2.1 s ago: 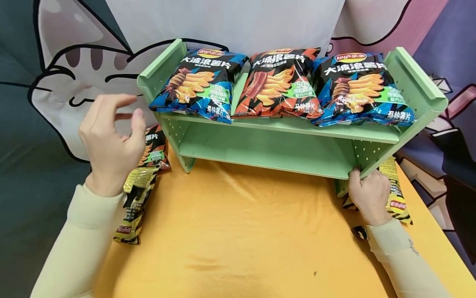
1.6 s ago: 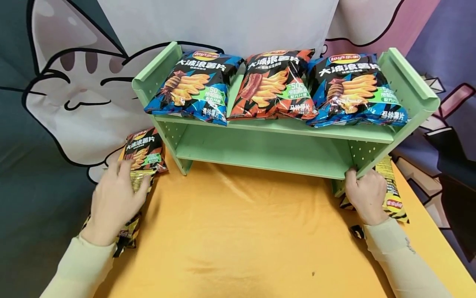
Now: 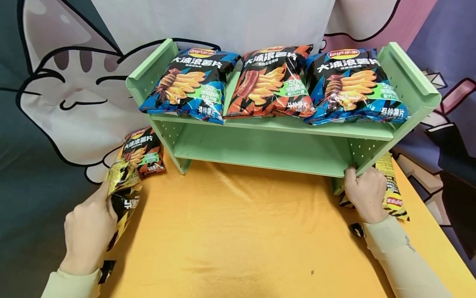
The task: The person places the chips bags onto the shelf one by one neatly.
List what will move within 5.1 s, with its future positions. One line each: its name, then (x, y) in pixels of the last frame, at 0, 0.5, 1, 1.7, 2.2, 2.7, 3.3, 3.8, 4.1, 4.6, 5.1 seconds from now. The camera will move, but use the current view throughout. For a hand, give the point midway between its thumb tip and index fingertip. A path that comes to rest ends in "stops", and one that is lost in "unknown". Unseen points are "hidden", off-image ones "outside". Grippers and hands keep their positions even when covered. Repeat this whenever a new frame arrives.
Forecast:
yellow and black chips bag: (123, 201) (157, 193) (157, 204) (202, 216) (225, 208) (224, 208) (225, 210) (223, 209) (213, 212) (211, 220) (213, 226)
left hand: (103, 192) (133, 196) (130, 211) (184, 216) (206, 209) (182, 191) (237, 200) (228, 194) (219, 195) (214, 203) (211, 216)

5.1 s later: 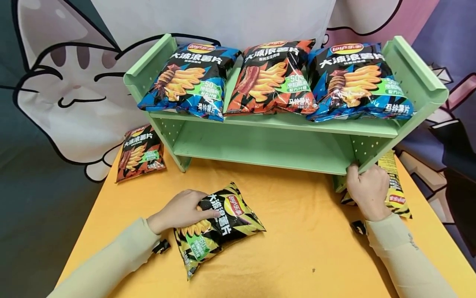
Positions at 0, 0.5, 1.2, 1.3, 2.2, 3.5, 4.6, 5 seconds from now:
yellow and black chips bag: (214, 224) (213, 223) (205, 172) (206, 165) (208, 138) (210, 140) (204, 137) (204, 137)
left hand: (212, 214) (206, 215) (191, 167) (189, 156) (198, 99) (198, 124) (126, 143) (117, 147)

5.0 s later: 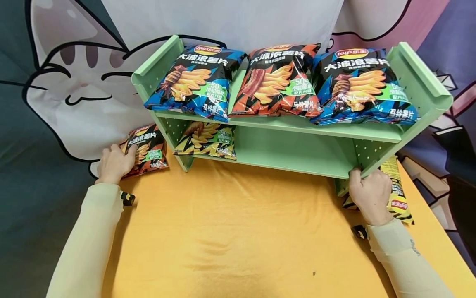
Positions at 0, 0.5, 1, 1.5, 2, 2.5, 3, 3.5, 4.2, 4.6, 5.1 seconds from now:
red and black chips bag: (144, 151) (147, 150) (147, 149) (143, 151) (136, 174) (155, 205) (219, 221) (260, 215) stops
left hand: (122, 146) (132, 148) (133, 143) (133, 147) (124, 170) (148, 201) (215, 209) (253, 209) (254, 214) (249, 208) (187, 172)

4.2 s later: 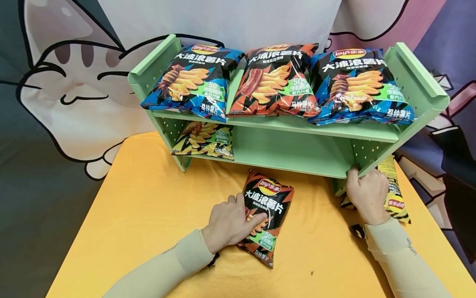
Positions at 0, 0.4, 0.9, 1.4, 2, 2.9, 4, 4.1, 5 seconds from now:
red and black chips bag: (260, 216) (260, 218) (259, 218) (259, 218) (259, 218) (256, 216) (283, 201) (285, 194) (273, 145)
left hand: (252, 214) (247, 208) (185, 172) (179, 150) stops
right hand: (363, 177) (363, 177) (363, 178) (360, 176) (296, 215) (262, 209) (293, 190) (296, 184) (284, 121)

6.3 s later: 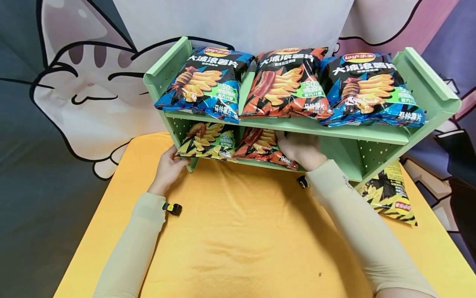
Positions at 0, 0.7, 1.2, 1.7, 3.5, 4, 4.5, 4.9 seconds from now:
yellow and black chips bag: (387, 192) (387, 192) (387, 192) (387, 192) hidden hidden (320, 229) (274, 225)
right hand: (284, 126) (302, 146) (346, 171) (407, 179) unknown

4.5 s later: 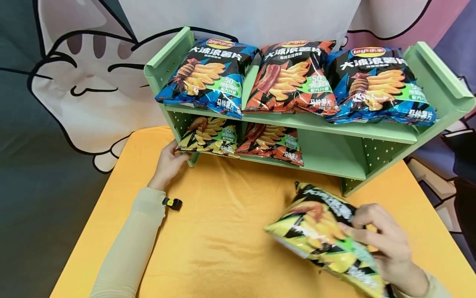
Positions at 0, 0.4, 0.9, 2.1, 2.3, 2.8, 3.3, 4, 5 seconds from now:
yellow and black chips bag: (329, 234) (277, 225) (269, 214) (272, 213) (269, 215) (270, 217) (272, 227) (329, 204) (342, 157)
right hand: (344, 243) (286, 228) (281, 218) (279, 214) (275, 215) (275, 211) (281, 231) (334, 208) (347, 135)

